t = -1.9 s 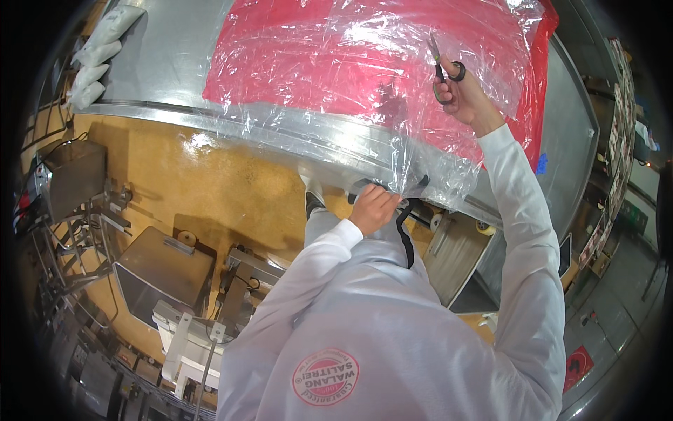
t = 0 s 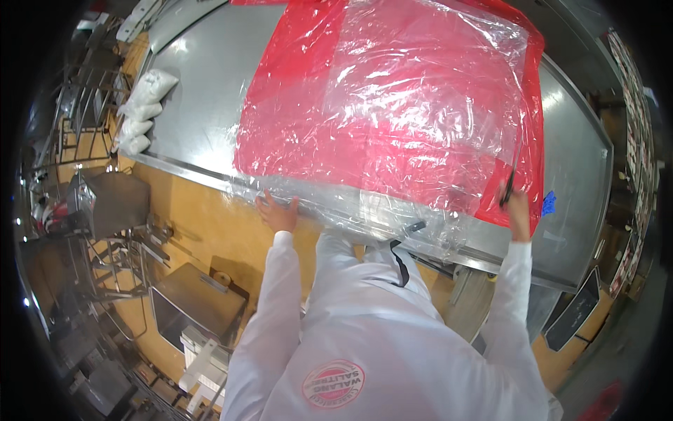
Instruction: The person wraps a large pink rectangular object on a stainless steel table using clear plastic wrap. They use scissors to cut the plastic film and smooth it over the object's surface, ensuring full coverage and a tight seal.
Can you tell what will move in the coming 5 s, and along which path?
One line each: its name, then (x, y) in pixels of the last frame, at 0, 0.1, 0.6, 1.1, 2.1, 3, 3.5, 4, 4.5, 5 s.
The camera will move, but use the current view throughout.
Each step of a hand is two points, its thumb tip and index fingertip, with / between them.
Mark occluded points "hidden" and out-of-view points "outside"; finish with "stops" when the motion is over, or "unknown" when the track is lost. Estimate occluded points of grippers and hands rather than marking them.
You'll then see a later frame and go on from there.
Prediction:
black and green scissors: (510, 184) (504, 234) (477, 301) (470, 309) (559, 255) stops
large clear plastic sheet: (368, 168) (368, 168) (368, 168) (384, 196) (423, 190) (414, 195) (416, 198) (411, 185) (404, 181) (401, 183)
small clear plastic offcut: hidden (282, 162) (151, 97) (185, 106) stops
left hand: (293, 201)/(274, 195) (272, 200)/(260, 196) (116, 103)/(112, 107) (291, 185)/(280, 171) (530, 259)/(531, 233) (455, 258)/(451, 249) (406, 273)/(399, 266) (401, 268)/(392, 262) (386, 285)/(379, 279) (385, 284)/(379, 279)
right hand: (505, 182)/(503, 191) (498, 239)/(494, 244) (478, 302)/(477, 300) (466, 316)/(466, 313) (559, 235)/(550, 234) (534, 217)/(531, 213) (569, 224)/(567, 219) (534, 196)/(528, 200) (555, 200)/(557, 197) (528, 235)/(528, 236)

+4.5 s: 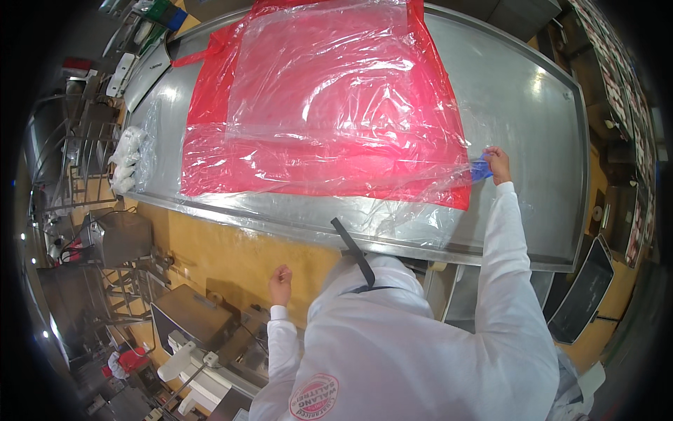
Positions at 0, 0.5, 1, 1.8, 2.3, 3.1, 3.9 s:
large clear plastic sheet: (326, 177) (325, 180) (329, 183) (341, 189) (340, 198) (343, 187) (338, 177)
left hand: (288, 271)/(285, 267) (288, 270)/(286, 267) (313, 228)/(310, 222) (437, 274)/(435, 270) (444, 289)/(442, 285) (452, 286)/(455, 285) (376, 253)/(372, 249)
right hand: (484, 155)/(487, 150) (464, 203)/(467, 205) (455, 234)/(460, 237) (489, 205)/(489, 216) (467, 128)/(469, 132) (484, 100)/(492, 107) (389, 238)/(394, 243)

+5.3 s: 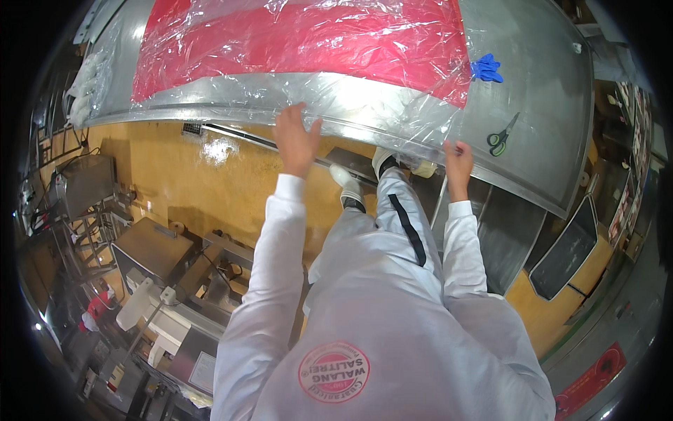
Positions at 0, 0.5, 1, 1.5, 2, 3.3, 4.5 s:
large clear plastic sheet: (310, 79) (318, 71) (323, 74) (326, 76) (345, 71) (345, 77) (290, 78)
left hand: (319, 121)/(305, 106) (341, 126)/(339, 111) (348, 153)/(359, 144) (341, 177)/(354, 160) (409, 173)/(408, 159) (397, 194)/(400, 189) (258, 193)/(252, 190)
right hand: (444, 142)/(452, 143) (485, 146)/(482, 150) (511, 169)/(510, 174) (503, 179)/(505, 184) (501, 169)/(503, 186) (445, 197)/(447, 205) (460, 75)/(469, 68)

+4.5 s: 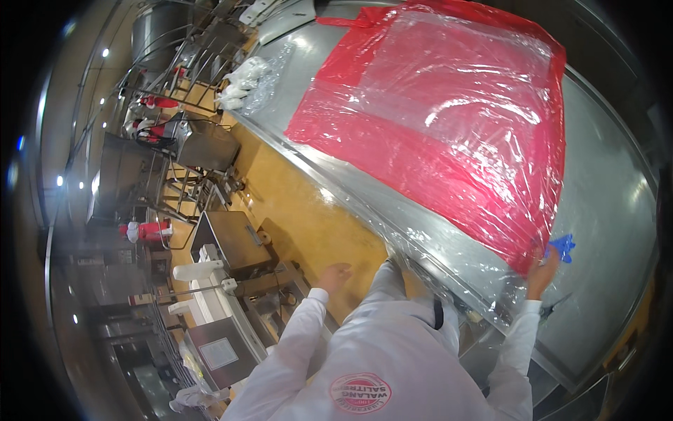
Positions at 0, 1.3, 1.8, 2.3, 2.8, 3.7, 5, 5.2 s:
large clear plastic sheet: (415, 200) (416, 187) (414, 183) (388, 172) (383, 176) (423, 207) (500, 244) (490, 233)
left hand: (352, 273)/(349, 267) (297, 133)/(293, 122) (307, 137)/(304, 123) (305, 133)/(301, 125) (307, 158)/(306, 149) (298, 152)/(295, 145) (553, 191)/(552, 192) (539, 181)/(538, 185)
right hand: (539, 251)/(550, 245) (379, 287)/(389, 294) (390, 294)/(395, 299) (386, 285)/(385, 288) (390, 289)/(391, 292) (388, 292)/(388, 295) (503, 348)/(503, 352) (467, 335)/(471, 332)

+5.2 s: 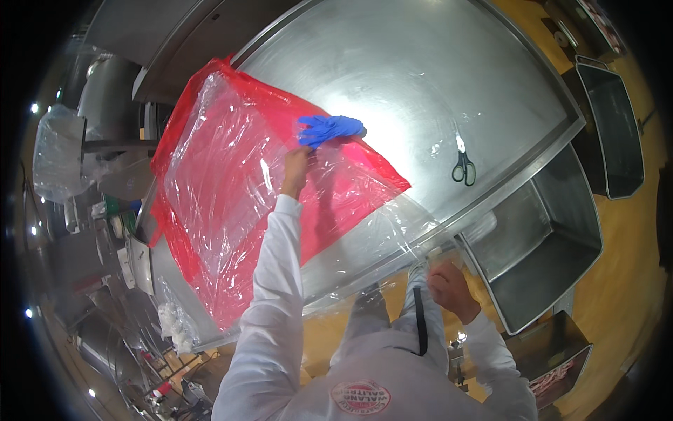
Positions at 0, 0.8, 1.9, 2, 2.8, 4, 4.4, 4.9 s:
large clear plastic sheet: (326, 232) (298, 246) (318, 238) (317, 238) (316, 237) (308, 250) (304, 247) (304, 245)
blue rubber gloves: (329, 129) (329, 129) (333, 135) (334, 135) (365, 99) stops
left hand: (307, 148)/(314, 149) (281, 182)/(284, 183) (326, 124)/(315, 110) (329, 128)/(320, 113) (316, 133)/(302, 122) (299, 126)/(295, 129) (289, 109)/(289, 102) (287, 111)/(288, 108)
right hand: (431, 285)/(429, 281) (350, 321)/(346, 316) (420, 267)/(425, 268) (420, 267)/(425, 268) (414, 271)/(424, 271) (445, 291)/(430, 287) (449, 282)/(442, 280) (450, 271)/(442, 270)

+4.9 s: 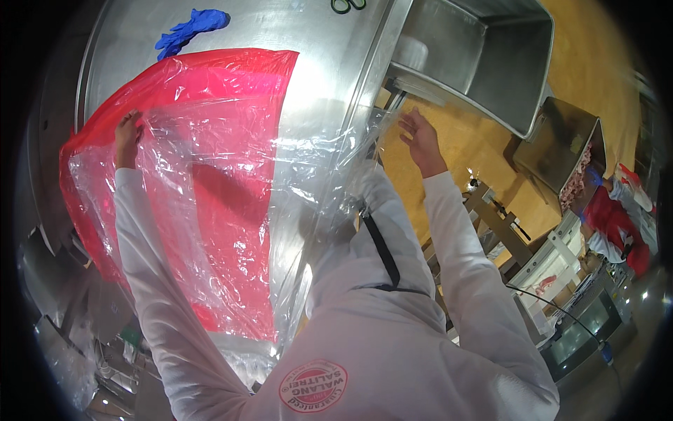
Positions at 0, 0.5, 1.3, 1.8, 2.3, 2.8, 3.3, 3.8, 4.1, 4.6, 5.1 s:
large clear plastic sheet: (252, 205) (255, 211) (252, 201) (264, 195) (276, 198) (289, 192) (279, 182) (271, 177) (275, 182) (276, 183) (266, 182)
left hand: (138, 113)/(138, 110) (128, 112)/(128, 111) (150, 106)/(144, 98) (144, 97)/(136, 92) (197, 82)/(190, 69) (213, 77)/(210, 74) (320, 89)/(319, 79) (319, 84)/(316, 80) (276, 88)/(278, 78) (209, 95)/(211, 87) (169, 96)/(168, 92)
right hand: (415, 109)/(405, 114) (425, 119)/(418, 125) (438, 129)/(433, 124) (440, 124)/(437, 119) (429, 118)/(427, 105) (444, 113)/(442, 112) (374, 105)/(382, 105) (384, 95)/(388, 101) (402, 100)/(405, 106) (433, 117)/(436, 120) (442, 118)/(440, 124)

